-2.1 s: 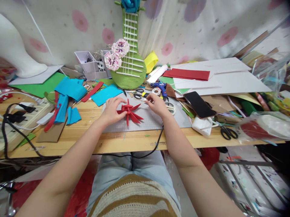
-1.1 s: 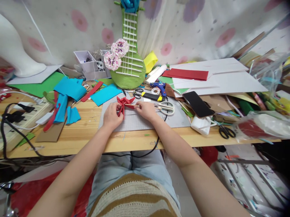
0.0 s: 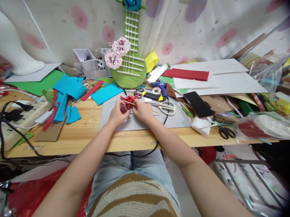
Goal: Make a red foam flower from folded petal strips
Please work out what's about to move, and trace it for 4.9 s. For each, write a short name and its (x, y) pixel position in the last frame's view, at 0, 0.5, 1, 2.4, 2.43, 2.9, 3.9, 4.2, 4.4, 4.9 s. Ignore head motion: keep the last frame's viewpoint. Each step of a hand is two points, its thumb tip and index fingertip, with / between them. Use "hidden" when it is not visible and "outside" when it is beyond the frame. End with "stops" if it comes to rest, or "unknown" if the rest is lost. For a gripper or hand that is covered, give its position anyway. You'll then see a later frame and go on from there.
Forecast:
red foam flower: (129, 102) (131, 101) (131, 99) (124, 101) (124, 101) (124, 100) stops
thin wooden stick: (129, 102) (127, 107) (132, 111) (127, 113) (127, 113) (127, 112) (124, 110) stops
left hand: (129, 111)/(125, 106) (123, 113)/(125, 105) (129, 113)/(133, 107) (129, 113)/(129, 113) (129, 113)/(129, 113) (126, 112)/(127, 111) (125, 108)/(124, 111) (114, 102)/(112, 102) (106, 102)/(104, 99) (103, 102)/(94, 93)
right hand: (135, 107)/(133, 103) (133, 108)/(133, 108) (134, 112)/(134, 110) (132, 112)/(131, 113) (132, 112)/(131, 113) (130, 111)/(129, 113) stops

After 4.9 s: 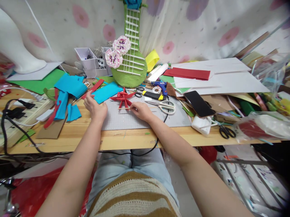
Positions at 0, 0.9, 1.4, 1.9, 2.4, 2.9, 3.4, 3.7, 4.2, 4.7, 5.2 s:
left hand: (104, 100)/(95, 92) (126, 109)/(128, 108) (126, 109)/(127, 108) (125, 109)/(127, 108) (125, 108)/(126, 106) (123, 109)/(125, 106) (123, 109)/(124, 107) (123, 108)/(123, 108) (123, 108)/(123, 108) (123, 108)/(124, 108) (124, 107)/(126, 108)
right hand: (131, 109)/(130, 110) (131, 109)/(129, 110) (128, 109)/(128, 109) (128, 109)/(127, 109) (128, 109)/(126, 108) (129, 109)/(127, 109) (129, 109)/(127, 108) (127, 108)/(127, 108) (126, 109)/(126, 108) (127, 109)/(126, 108) (128, 108)/(126, 105)

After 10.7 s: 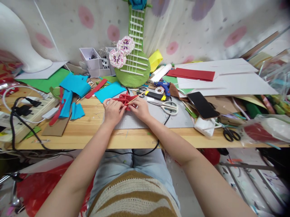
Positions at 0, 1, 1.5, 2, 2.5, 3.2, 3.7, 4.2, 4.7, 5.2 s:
thin wooden stick: (134, 99) (129, 105) (127, 107) hidden hidden (129, 107) stops
left hand: (126, 106)/(123, 109) (125, 106)/(124, 107) (125, 106)/(125, 107) (131, 107)/(126, 104) (127, 107)/(126, 109) (130, 107)/(128, 106) (130, 107)/(127, 109) (130, 108)/(129, 107) (131, 109)/(130, 106) (131, 107)/(128, 108)
right hand: (129, 105)/(128, 106) (130, 106)/(131, 106) (127, 107)/(129, 107) (129, 102)/(132, 104) (128, 105)/(130, 106) (131, 107)/(133, 108) (133, 108)/(134, 108) stops

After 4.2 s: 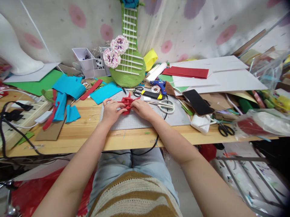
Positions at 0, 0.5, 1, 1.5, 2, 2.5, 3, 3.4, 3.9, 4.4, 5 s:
thin wooden stick: (126, 108) (125, 109) (124, 108) (125, 107) (126, 104) (123, 103) hidden hidden hidden hidden hidden
left hand: (127, 108)/(125, 107) (128, 109)/(126, 106) (127, 107)/(125, 108) (130, 108)/(124, 106) (128, 107)/(124, 106) (131, 111)/(130, 112) (128, 108)/(126, 108) (130, 109)/(127, 110) (130, 108)/(128, 108) (130, 108)/(127, 109) (127, 107)/(125, 107)
right hand: (131, 108)/(131, 108) (131, 107)/(131, 109) (130, 108)/(131, 109) (132, 106)/(131, 107) (130, 104)/(130, 105) (130, 105)/(131, 106) (131, 108)/(132, 108) (134, 110)/(135, 109) (134, 108)/(134, 108) (132, 111)/(132, 108) (130, 109)/(124, 106)

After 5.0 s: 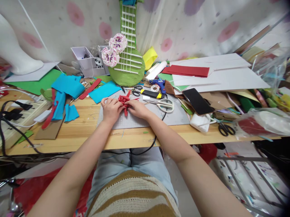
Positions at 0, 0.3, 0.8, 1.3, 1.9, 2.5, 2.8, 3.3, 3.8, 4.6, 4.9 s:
right hand: (129, 109)/(123, 105) (128, 107)/(127, 106) (127, 106)/(126, 107) (128, 107)/(128, 107) (128, 104)/(127, 104) (128, 107)/(128, 107) (127, 110)/(128, 109) (128, 108)/(128, 108) stops

